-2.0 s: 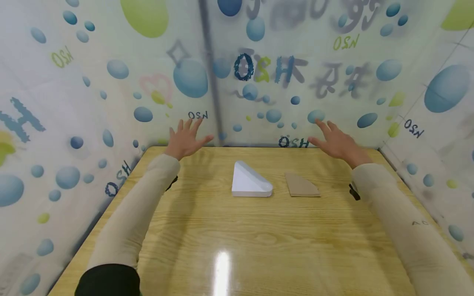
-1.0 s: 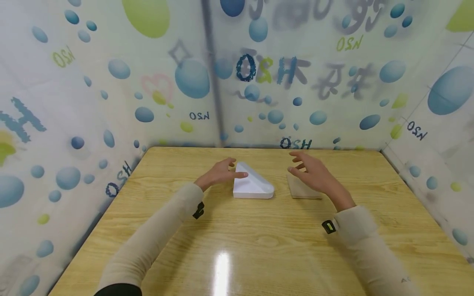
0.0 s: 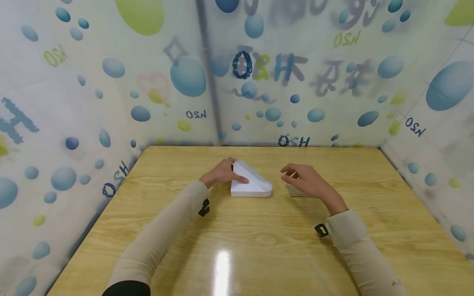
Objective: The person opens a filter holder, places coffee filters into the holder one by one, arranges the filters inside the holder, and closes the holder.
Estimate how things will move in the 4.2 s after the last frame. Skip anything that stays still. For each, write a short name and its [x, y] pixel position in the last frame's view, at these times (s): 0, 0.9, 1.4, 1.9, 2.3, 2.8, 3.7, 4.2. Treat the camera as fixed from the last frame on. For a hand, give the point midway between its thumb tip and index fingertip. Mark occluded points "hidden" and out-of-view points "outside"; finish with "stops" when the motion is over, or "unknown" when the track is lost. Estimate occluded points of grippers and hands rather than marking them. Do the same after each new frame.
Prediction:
left hand: [238, 171] [237, 172] [238, 174] [239, 173] [237, 170] [236, 168] [235, 177] [236, 183]

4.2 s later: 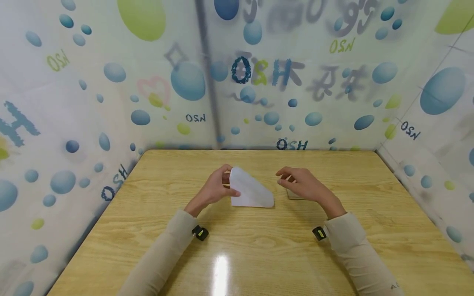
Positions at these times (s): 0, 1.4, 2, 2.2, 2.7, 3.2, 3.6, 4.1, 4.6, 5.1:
left hand: [235, 185] [237, 190] [238, 191] stops
right hand: [273, 179] [244, 180] [238, 183] stops

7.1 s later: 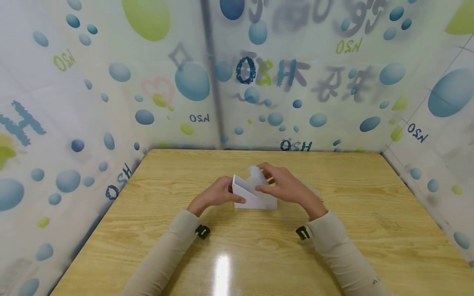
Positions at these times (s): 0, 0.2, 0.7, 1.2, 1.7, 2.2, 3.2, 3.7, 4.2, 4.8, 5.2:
right hand: [251, 179] [252, 179] [253, 178] [255, 178] [255, 178] [256, 178] [260, 177] [261, 177] [264, 177] [267, 177] [271, 176]

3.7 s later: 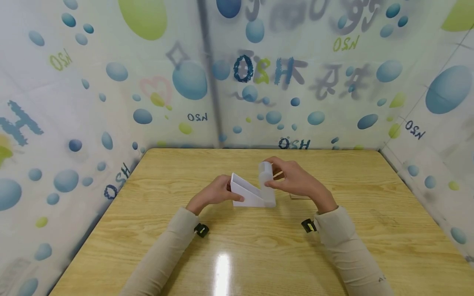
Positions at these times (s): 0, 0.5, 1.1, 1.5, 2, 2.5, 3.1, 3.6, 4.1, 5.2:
right hand: [259, 175] [262, 175] [265, 175] [269, 174] [272, 174] [274, 174] [277, 175] [281, 175] [285, 177] [292, 180]

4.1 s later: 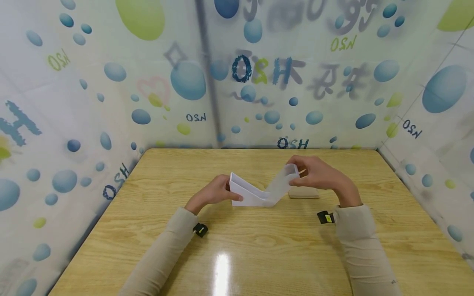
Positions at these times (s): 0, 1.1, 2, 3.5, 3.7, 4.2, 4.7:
right hand: [283, 176] [291, 180] [294, 180] [304, 186] stops

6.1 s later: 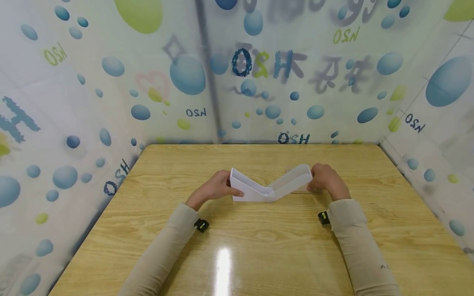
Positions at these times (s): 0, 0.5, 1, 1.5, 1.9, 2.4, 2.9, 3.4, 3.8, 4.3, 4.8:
brown paper coffee filter: [302, 188] [304, 186] [310, 176] [306, 162] [305, 157] [302, 152] [300, 147] [296, 146] [295, 144] [289, 145] [283, 148]
right hand: [306, 186] [307, 184] [311, 178] [312, 169] [313, 165] [312, 160] [308, 153] [304, 150] [302, 150] [298, 153] [291, 156]

